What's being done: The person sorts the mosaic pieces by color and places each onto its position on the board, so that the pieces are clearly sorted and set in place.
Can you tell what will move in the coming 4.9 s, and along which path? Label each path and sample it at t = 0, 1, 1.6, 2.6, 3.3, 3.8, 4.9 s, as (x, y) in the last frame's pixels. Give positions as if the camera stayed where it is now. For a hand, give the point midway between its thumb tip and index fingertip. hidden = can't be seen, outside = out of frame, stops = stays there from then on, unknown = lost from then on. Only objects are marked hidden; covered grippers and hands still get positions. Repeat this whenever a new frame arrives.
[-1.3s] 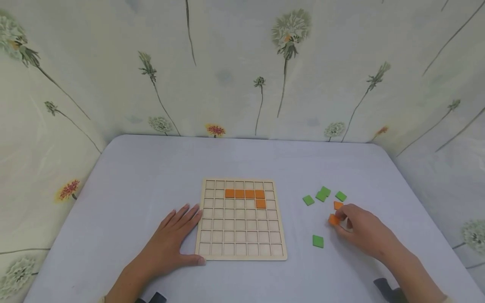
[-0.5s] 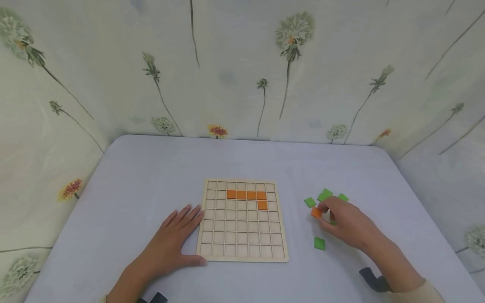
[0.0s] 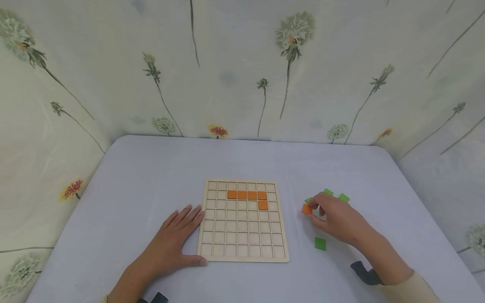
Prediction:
orange square tile: (307, 210) (283, 203) (265, 200) (254, 203) stops
right hand: (316, 210) (293, 203) (276, 201) (265, 203) (264, 203) (264, 203) (271, 204)

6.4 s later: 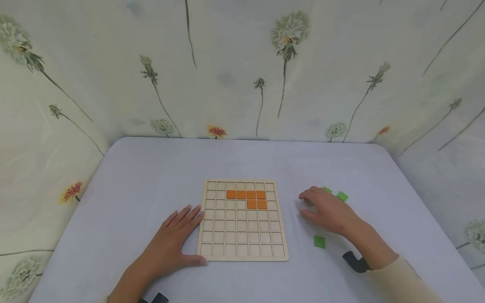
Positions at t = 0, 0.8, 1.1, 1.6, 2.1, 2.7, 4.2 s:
right hand: (308, 204) (330, 202) (337, 202) (343, 205) (344, 206) (345, 206) (347, 209)

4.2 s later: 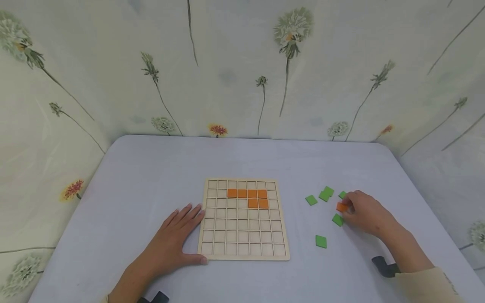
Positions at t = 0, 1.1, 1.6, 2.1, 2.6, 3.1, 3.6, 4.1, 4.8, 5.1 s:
orange square tile: (342, 207) (330, 203) (312, 201) (295, 200) (275, 198) (257, 199) (247, 200) (243, 202) stops
right hand: (349, 209) (336, 205) (320, 202) (304, 200) (283, 199) (266, 199) (256, 200) stops

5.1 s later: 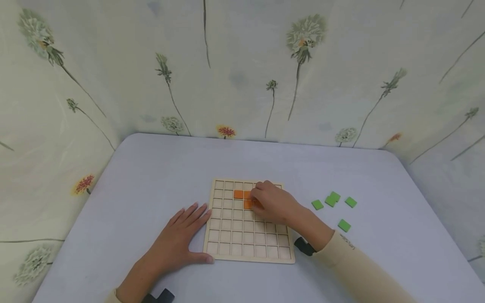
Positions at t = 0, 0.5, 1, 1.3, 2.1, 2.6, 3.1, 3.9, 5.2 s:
right hand: (261, 202) (265, 203) (274, 204) (280, 203) (302, 201) (318, 202) (323, 204) (328, 206) (327, 206)

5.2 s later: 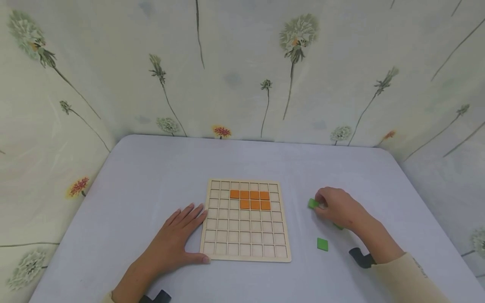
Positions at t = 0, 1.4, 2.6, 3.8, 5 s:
green square tile: (313, 205) (274, 207) (239, 220) (234, 224) (234, 225)
right hand: (322, 204) (285, 209) (252, 219) (248, 223) (253, 220)

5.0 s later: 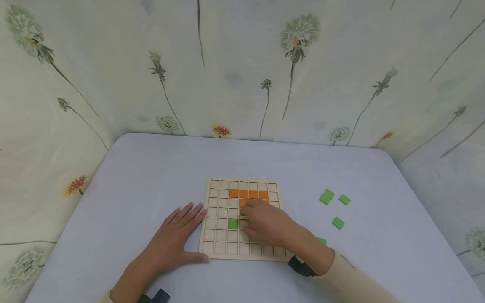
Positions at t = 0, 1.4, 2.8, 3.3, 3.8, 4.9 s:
green square tile: (321, 242) hidden (321, 244) (321, 243) (317, 239) (292, 227)
right hand: (253, 220) (306, 225) (329, 244) (329, 244) (324, 238) (299, 226)

